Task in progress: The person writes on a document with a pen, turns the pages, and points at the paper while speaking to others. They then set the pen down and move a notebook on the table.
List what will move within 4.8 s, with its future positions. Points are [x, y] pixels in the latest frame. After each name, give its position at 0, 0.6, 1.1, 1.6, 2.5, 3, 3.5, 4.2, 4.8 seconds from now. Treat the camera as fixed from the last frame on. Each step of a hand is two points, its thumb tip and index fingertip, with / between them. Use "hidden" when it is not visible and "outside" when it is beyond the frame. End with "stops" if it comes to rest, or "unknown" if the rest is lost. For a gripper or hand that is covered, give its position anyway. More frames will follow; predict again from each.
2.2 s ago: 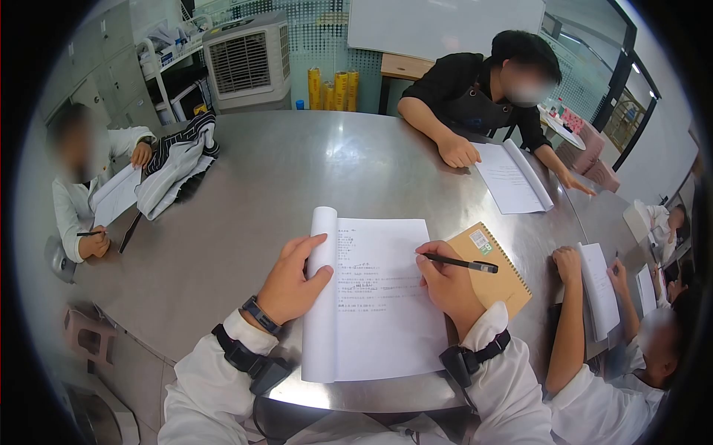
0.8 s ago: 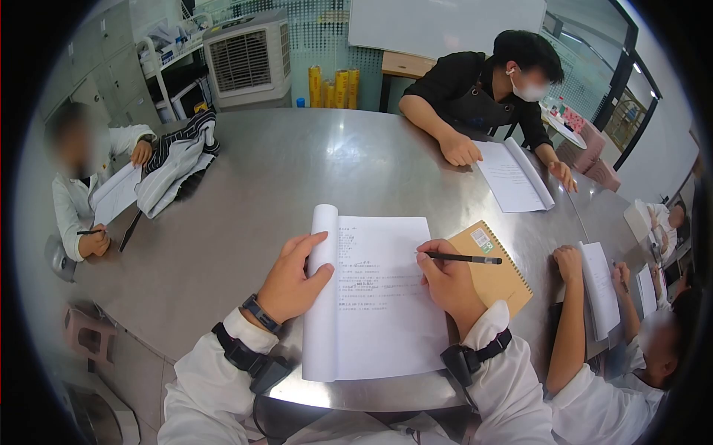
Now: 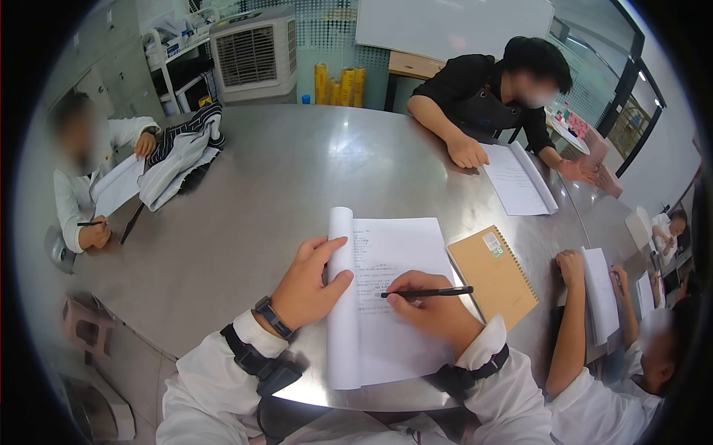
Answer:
black pen: [428, 293] [415, 298] [463, 265] [471, 234] [472, 277] [471, 278] [471, 277] [465, 278] [465, 278]
right hand: [391, 300]/[390, 295] [383, 305]/[384, 301] [427, 258]/[421, 252] [433, 248]/[433, 251] [429, 252]/[430, 255] [428, 252]/[429, 256] stops

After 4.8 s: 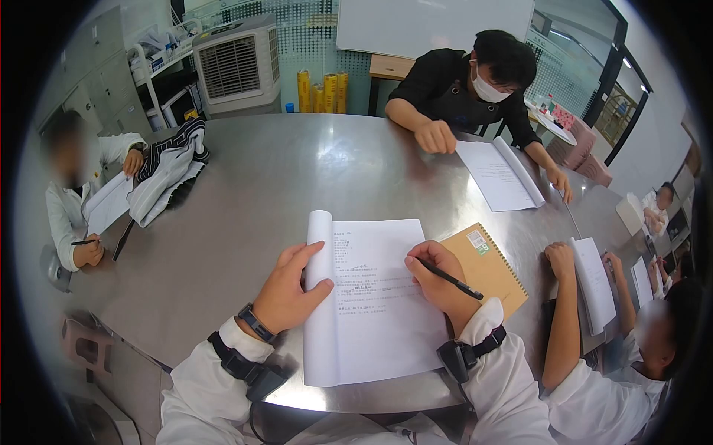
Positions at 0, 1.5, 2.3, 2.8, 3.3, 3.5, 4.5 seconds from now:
black pen: [449, 278] [449, 277] [449, 278] [449, 278] [448, 278] [448, 278] [459, 233]
right hand: [408, 259]/[409, 259] [407, 260]/[409, 261] [408, 259]/[409, 260] [408, 259]/[409, 259] [408, 259]/[411, 259] [408, 259]/[411, 258] [422, 243]/[421, 246]

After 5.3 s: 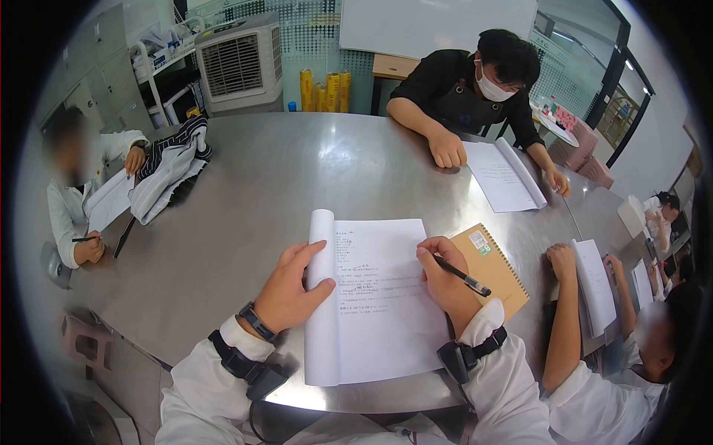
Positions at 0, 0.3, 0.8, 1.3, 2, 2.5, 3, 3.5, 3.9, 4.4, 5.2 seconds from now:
black pen: [459, 274] [458, 274] [459, 275] [459, 275] [459, 275] [459, 275] [452, 275] [457, 242] [462, 250] [456, 243] [452, 249]

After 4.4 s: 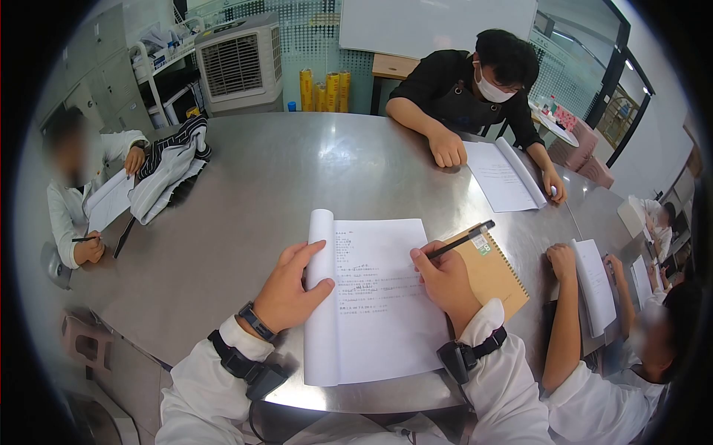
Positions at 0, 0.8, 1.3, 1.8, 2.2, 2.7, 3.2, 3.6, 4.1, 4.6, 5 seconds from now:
black pen: [456, 243] [452, 249] [428, 279] [419, 286] [425, 282] [452, 276] [464, 252] [461, 253] [459, 258] stops
right hand: [412, 253]/[415, 260] [413, 253]/[417, 261] [389, 295]/[391, 292] [383, 301]/[383, 296] [390, 299]/[391, 296] [413, 260]/[411, 264] [419, 252]/[420, 263] [416, 254]/[417, 266] [411, 257]/[413, 267] stops

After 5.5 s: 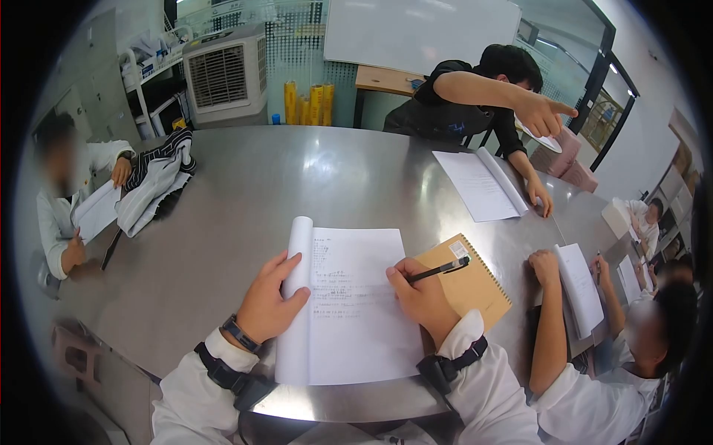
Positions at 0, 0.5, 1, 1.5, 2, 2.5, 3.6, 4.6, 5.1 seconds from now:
black pen: [437, 270] [437, 271] [438, 270] [437, 277] [425, 292] [425, 293] [386, 293] stops
brown spiral notebook: [465, 283] [465, 283] [465, 283] [465, 283] [465, 283] [465, 283] [462, 286] [444, 306] [444, 306]
right hand: [389, 270]/[391, 279] [388, 270]/[390, 279] [388, 272]/[391, 279] [389, 272]/[390, 278] [388, 275]/[390, 272] [390, 272]/[388, 268] [445, 267]/[455, 249] [483, 263]/[486, 265] [466, 256]/[453, 261]

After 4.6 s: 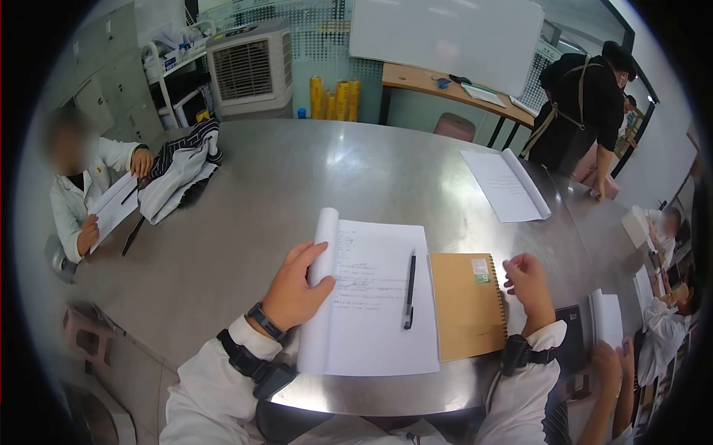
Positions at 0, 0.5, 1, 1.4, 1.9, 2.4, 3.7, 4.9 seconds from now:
right hand: [506, 264]/[509, 266] [491, 256]/[478, 260] stops

